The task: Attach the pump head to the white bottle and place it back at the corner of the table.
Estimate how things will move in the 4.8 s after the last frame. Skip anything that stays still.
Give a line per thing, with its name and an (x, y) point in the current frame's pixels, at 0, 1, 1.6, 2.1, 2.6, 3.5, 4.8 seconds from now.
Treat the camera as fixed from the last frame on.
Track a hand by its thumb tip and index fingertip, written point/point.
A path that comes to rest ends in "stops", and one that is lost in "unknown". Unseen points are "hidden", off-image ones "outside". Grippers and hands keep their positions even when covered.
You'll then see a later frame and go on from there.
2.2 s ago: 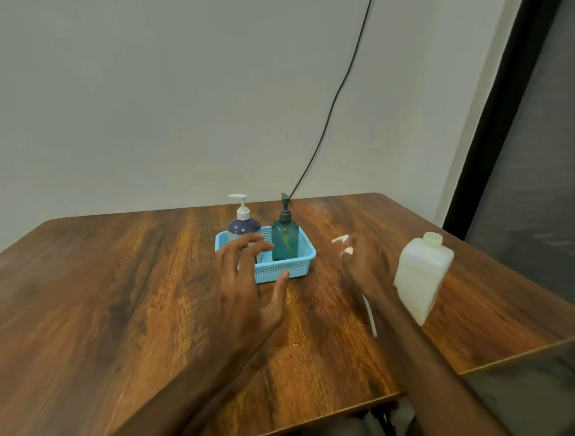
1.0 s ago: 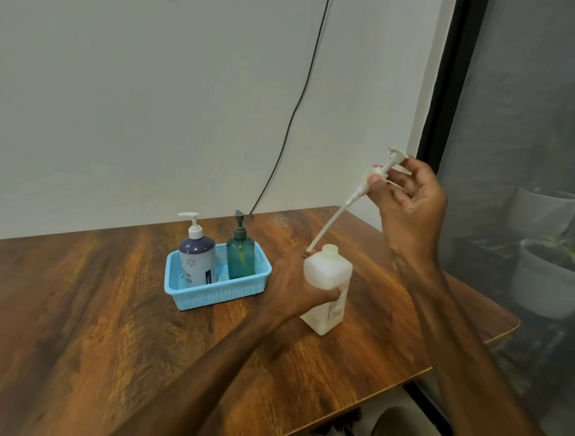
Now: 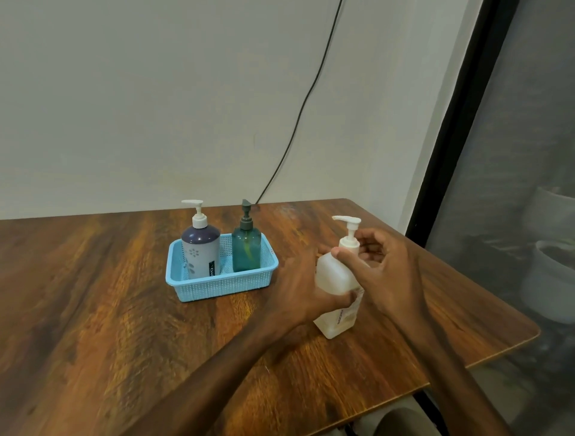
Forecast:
left hand: (361, 297)/(331, 252) (351, 252)/(350, 230) (362, 239)/(342, 231) (346, 256)/(356, 236) (364, 239)/(344, 232) (364, 250)/(346, 222) (363, 247)/(346, 225)
right hand: (336, 250)/(352, 230) (330, 277)/(351, 246) stops

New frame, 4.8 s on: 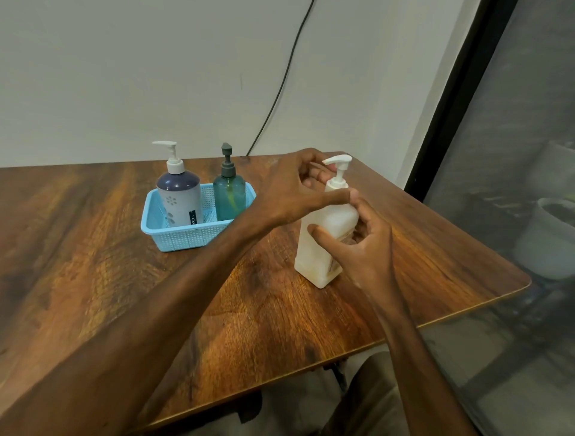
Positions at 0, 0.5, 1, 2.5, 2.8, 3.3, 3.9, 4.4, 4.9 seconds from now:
left hand: (352, 191)/(335, 167) (344, 193)/(328, 166) (347, 198)/(337, 180) (353, 191)/(342, 170) (350, 200)/(340, 182) (338, 207)/(343, 189) (343, 236)/(331, 198) (344, 233)/(331, 196) (345, 233)/(330, 191)
right hand: (313, 225)/(343, 189) (313, 225)/(342, 189) (314, 225)/(340, 191) (313, 226)/(345, 187) (316, 230)/(342, 195) (323, 244)/(341, 198) (334, 189)/(326, 176) (318, 194)/(327, 186) (314, 190)/(338, 183)

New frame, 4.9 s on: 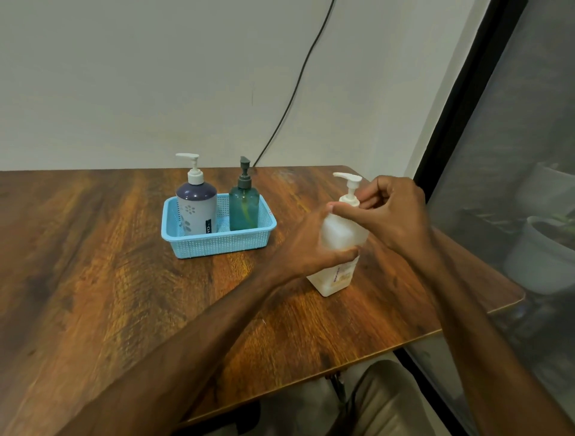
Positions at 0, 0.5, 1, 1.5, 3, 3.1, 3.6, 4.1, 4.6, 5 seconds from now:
white pump head with tube: (350, 191) (351, 190) (352, 193) (352, 191) (351, 194) (351, 193) (351, 195) (350, 194) (337, 192) (313, 178)
white square bottle: (339, 251) (339, 250) (337, 250) (339, 251) (336, 252) (336, 252) (338, 252) (338, 252) (327, 248) (305, 233)
blue basket with two dispensers: (218, 229) (218, 229) (218, 229) (218, 229) (218, 229) (218, 229) (218, 229) (218, 229) (220, 227) (223, 210)
left hand: (358, 245)/(343, 206) (358, 246)/(343, 205) (358, 245)/(342, 206) (360, 245)/(343, 207) (356, 247)/(346, 213) (356, 246)/(349, 215) (361, 251)/(340, 209) (346, 267)/(325, 207) (226, 251)/(228, 227) (226, 223)/(223, 211)
right hand: (332, 205)/(353, 199) (347, 201)/(352, 187) (336, 209)/(344, 195) (342, 203)/(349, 191) (341, 205)/(354, 189) (340, 203)/(355, 189) (352, 211)/(361, 198) (352, 246)/(378, 221) (318, 248)/(354, 222) (295, 231)/(331, 206)

